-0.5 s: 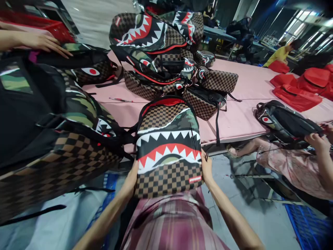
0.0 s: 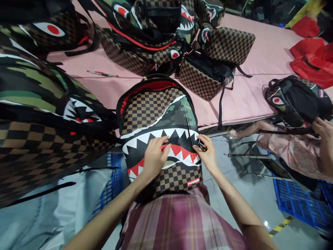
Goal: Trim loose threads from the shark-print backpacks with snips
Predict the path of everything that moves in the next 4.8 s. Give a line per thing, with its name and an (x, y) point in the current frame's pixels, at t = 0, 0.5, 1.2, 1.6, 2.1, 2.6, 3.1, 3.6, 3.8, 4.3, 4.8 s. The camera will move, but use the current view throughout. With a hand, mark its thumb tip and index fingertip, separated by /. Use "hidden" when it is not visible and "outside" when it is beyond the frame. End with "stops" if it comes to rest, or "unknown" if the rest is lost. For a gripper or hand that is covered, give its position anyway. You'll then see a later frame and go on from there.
black thread snips: (202, 146) (201, 144) (207, 132) (202, 109) (193, 107) (188, 107) (206, 109) (208, 114) stops
left hand: (169, 144)/(170, 138) (187, 130)/(184, 119) (184, 125)/(183, 115) (183, 106)/(185, 106) (181, 104)/(182, 107) (181, 104)/(181, 106) (188, 120)/(178, 129) (185, 126)/(182, 133) (184, 126)/(181, 134) (185, 128)/(182, 137) (186, 128)/(184, 133)
right hand: (196, 145)/(197, 137) (194, 146)/(196, 138) (198, 129)/(201, 123) (200, 110)/(202, 107) (192, 107)/(192, 107) (190, 106)/(191, 106) (208, 109)/(209, 108) (204, 121)/(204, 116) (190, 149)/(187, 136) (194, 148)/(188, 140) (196, 143)/(192, 141)

